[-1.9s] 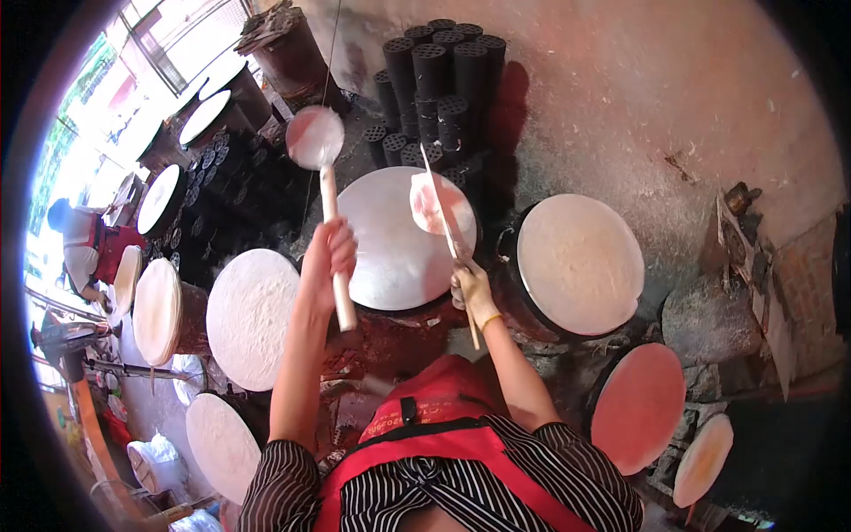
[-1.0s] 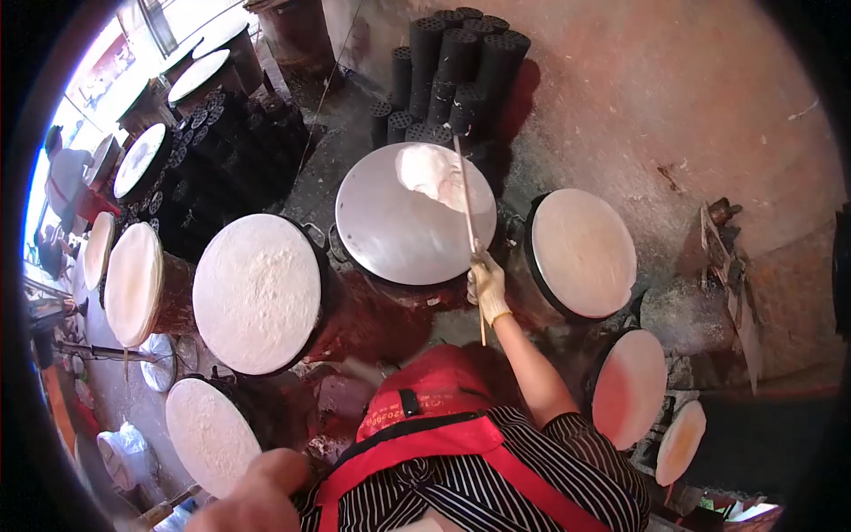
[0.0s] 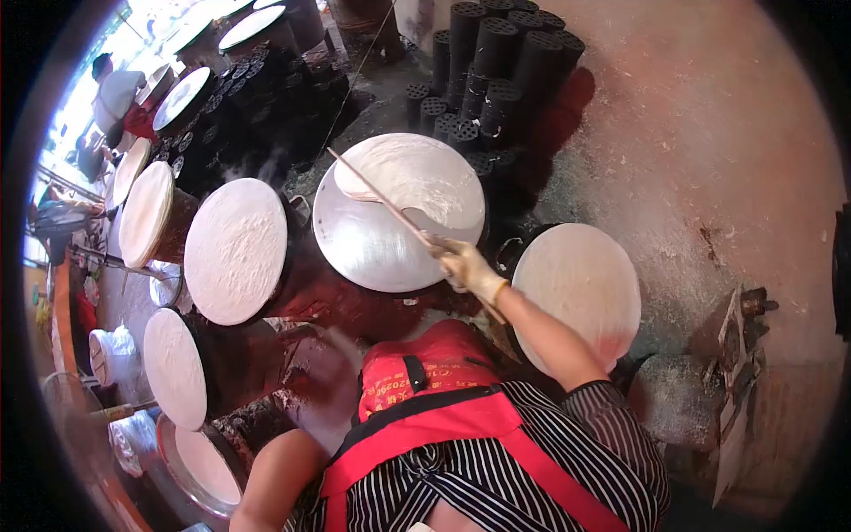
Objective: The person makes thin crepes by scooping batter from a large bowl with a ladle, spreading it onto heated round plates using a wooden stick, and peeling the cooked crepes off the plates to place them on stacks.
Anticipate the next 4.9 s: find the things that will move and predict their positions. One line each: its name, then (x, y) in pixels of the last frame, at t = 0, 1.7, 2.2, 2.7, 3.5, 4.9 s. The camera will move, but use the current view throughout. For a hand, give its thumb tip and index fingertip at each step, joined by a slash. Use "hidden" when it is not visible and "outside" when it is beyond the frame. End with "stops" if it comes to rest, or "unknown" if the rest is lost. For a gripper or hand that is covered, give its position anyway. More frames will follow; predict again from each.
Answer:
metal ladle with wooden handle: hidden hidden hidden hidden (201, 408) (347, 299)
long flat wooden stick: (414, 230) hidden hidden (325, 310) (358, 327) (454, 316)

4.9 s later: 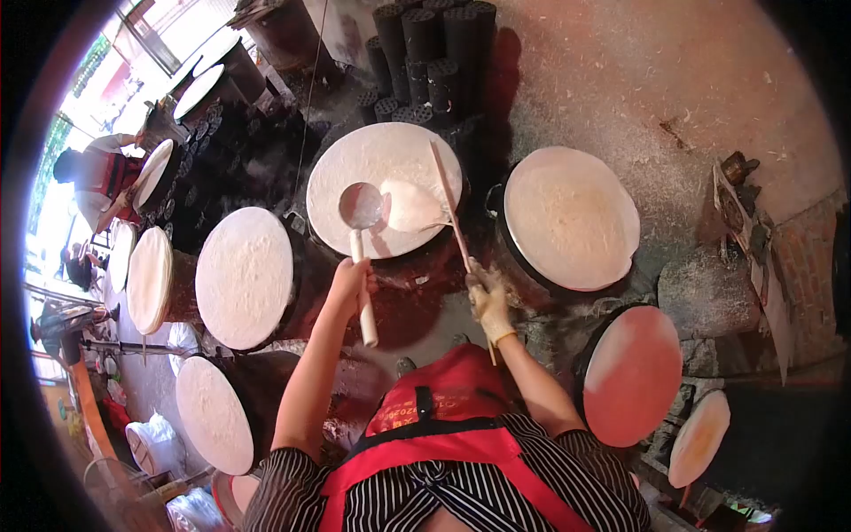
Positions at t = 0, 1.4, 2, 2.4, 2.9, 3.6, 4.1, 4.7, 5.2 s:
metal ladle with wooden handle: (359, 255) (291, 337) (468, 306) (481, 257) (496, 239) (619, 344) (632, 359) (674, 270) (604, 216)
long flat wooden stick: (461, 246) (449, 291) (662, 253) (654, 234) (771, 362) (718, 423) (709, 404) (702, 294) (617, 275)
thin round crepe: (572, 218) (572, 218) (572, 218) (575, 218) (666, 326) (722, 452) (708, 441) (701, 437) (701, 437)
left hand: (369, 255)/(368, 261) (299, 336)/(301, 339) (467, 305)/(479, 309) (482, 256)/(491, 259) (505, 241)/(502, 244) (616, 337)/(623, 344) (641, 341)/(642, 346) (677, 272)/(675, 260) (613, 214)/(612, 205)
right hand: (467, 277)/(467, 259) (478, 350)/(484, 328) (642, 264)/(644, 266) (637, 255)/(637, 259) (724, 387)/(723, 377) (717, 451)/(723, 450) (704, 431)/(712, 430) (695, 353)/(708, 329) (594, 298)/(609, 290)

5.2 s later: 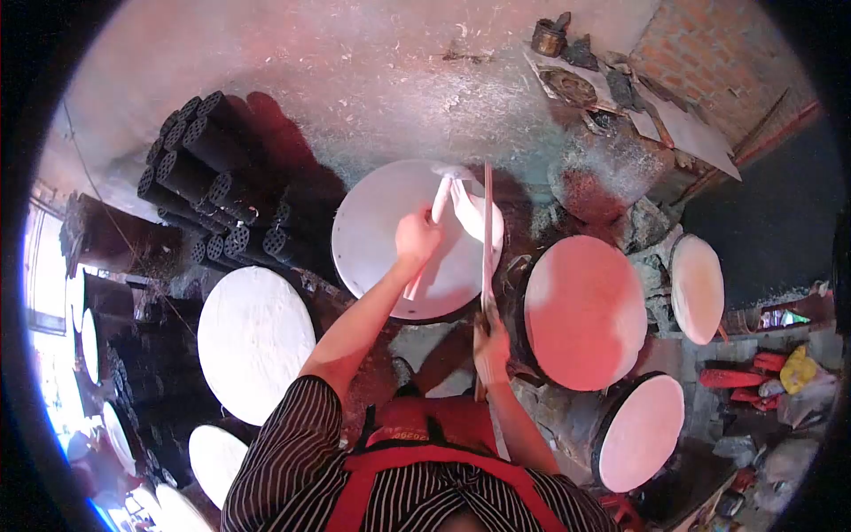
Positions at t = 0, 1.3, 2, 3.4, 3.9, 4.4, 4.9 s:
metal ladle with wooden handle: (431, 229) (156, 490) hidden (262, 495) (255, 520) (260, 515) (272, 522)
long flat wooden stick: (487, 273) (429, 266) (430, 255) (443, 344) (325, 275) (334, 294) (403, 332)
left hand: (438, 221)/(432, 210) (156, 518)/(161, 520) unknown
right hand: (480, 314)/(489, 294) (429, 277)/(428, 274) (479, 283)/(465, 268) (500, 390)/(491, 375) (321, 278)/(324, 273) (329, 298)/(334, 287) (387, 349)/(389, 342)

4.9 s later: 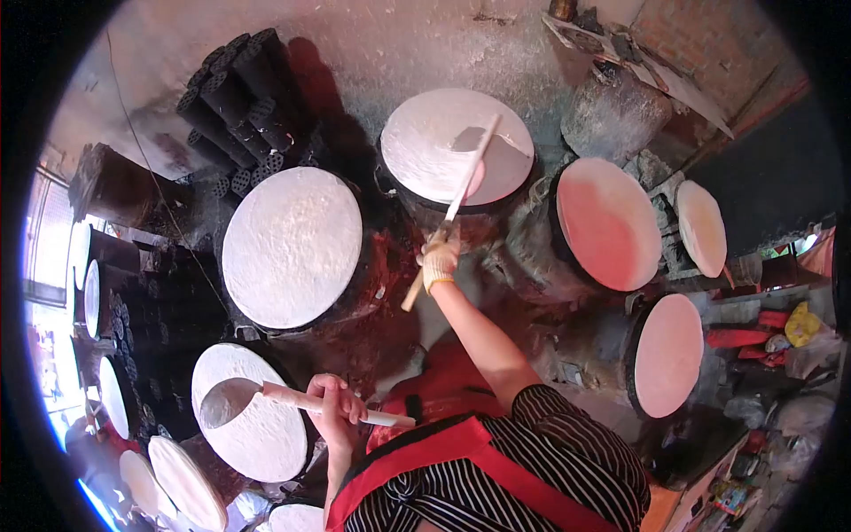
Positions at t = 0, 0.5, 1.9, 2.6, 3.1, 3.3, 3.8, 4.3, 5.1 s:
metal ladle with wooden handle: (300, 400) (331, 374) (443, 260) (445, 271) (434, 210) (455, 190) (416, 226) (420, 312) (553, 252)
long flat wooden stick: (453, 210) (477, 216) (512, 179) (503, 184) (519, 196) (501, 212) (474, 205) (516, 203) (631, 170)
thin round crepe: (608, 223) (608, 223) (608, 223) (608, 223) (608, 223) (608, 223) (608, 223) (608, 223) (633, 214)
left hand: (329, 377)/(337, 381) (366, 359)/(373, 366) (461, 258)/(460, 267) (459, 270)/(456, 272) (445, 206)/(442, 214) (463, 187)/(462, 190) (424, 217)/(425, 222) (427, 308)/(425, 311) (551, 244)/(559, 245)
right hand: (437, 227)/(438, 223) (477, 238)/(471, 241) (511, 195)/(513, 184) (517, 198)/(513, 188) (541, 234)/(538, 219) (515, 243)/(512, 229) (511, 245)/(507, 225) (539, 272)/(550, 249) (657, 207)/(655, 209)

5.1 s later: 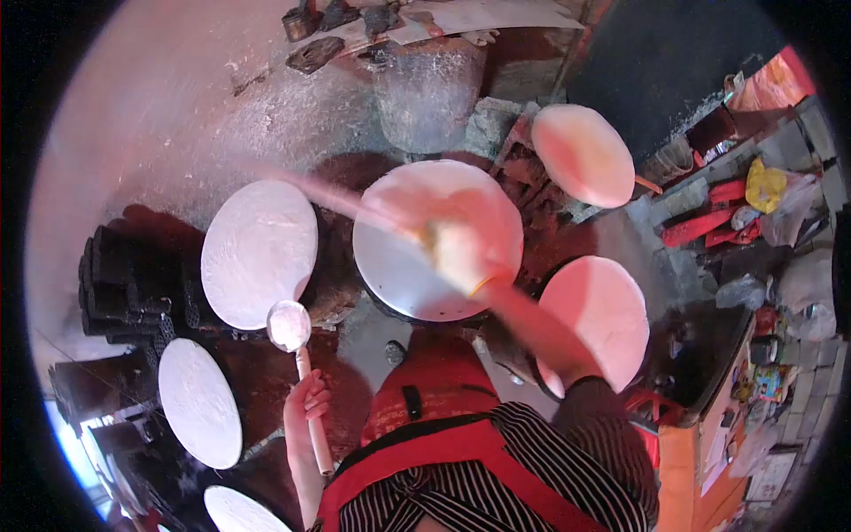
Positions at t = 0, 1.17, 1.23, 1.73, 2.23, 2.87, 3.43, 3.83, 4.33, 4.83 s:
metal ladle with wooden handle: (307, 379) (448, 467) (462, 485) outside outside outside outside outside (523, 496) (518, 266)
long flat wooden stick: (366, 215) (643, 212) (625, 211) outside outside outside outside outside (543, 382) (548, 268)
thin round crepe: (445, 223) (583, 155) stops
left hand: (304, 371)/(312, 366) (452, 488)/(431, 473) (460, 497)/(455, 477) outside outside outside outside outside (532, 503)/(519, 493) (527, 267)/(515, 254)
right hand: (428, 233)/(432, 234) (623, 200)/(622, 197) (598, 210)/(596, 206) outside outside outside outside outside (599, 408)/(592, 389) (563, 315)/(555, 303)

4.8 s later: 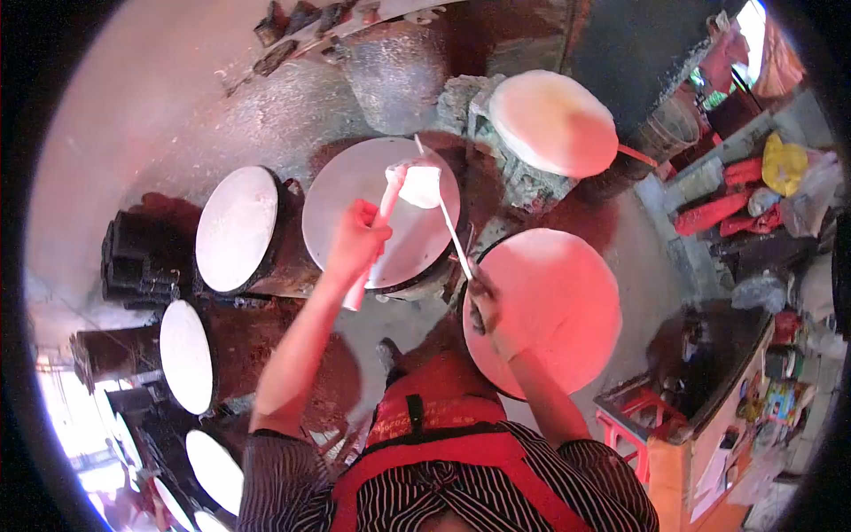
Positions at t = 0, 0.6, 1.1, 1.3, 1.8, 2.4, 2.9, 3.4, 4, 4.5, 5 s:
metal ladle with wooden handle: (379, 223) (306, 161) (258, 272) (251, 281) (253, 314) (266, 339) (288, 381) (282, 358) (230, 398) (232, 406) (253, 394)
long flat wooden stick: (452, 233) (406, 235) (364, 220) (382, 247) (340, 222) (364, 211) (380, 199) (436, 234) (283, 272) (324, 308) (367, 309)
left hand: (387, 224)/(379, 212) (304, 162)/(312, 168) (273, 286)/(269, 289) (263, 292)/(265, 299) (266, 319)/(268, 322) (283, 340)/(284, 338) (307, 383)/(309, 383) (299, 364)/(301, 362) (243, 405)/(247, 404) (243, 409)/(245, 414) (263, 401)/(264, 409)
right hand: (468, 284)/(465, 272) (400, 257)/(409, 245) (361, 224)/(371, 211) (378, 252)/(387, 239) (364, 256)/(364, 252) (417, 237)/(406, 224) (414, 212)/(408, 209) (438, 268)/(439, 259) (287, 295)/(292, 276) (321, 324)/(329, 308) (372, 328)/(370, 328)

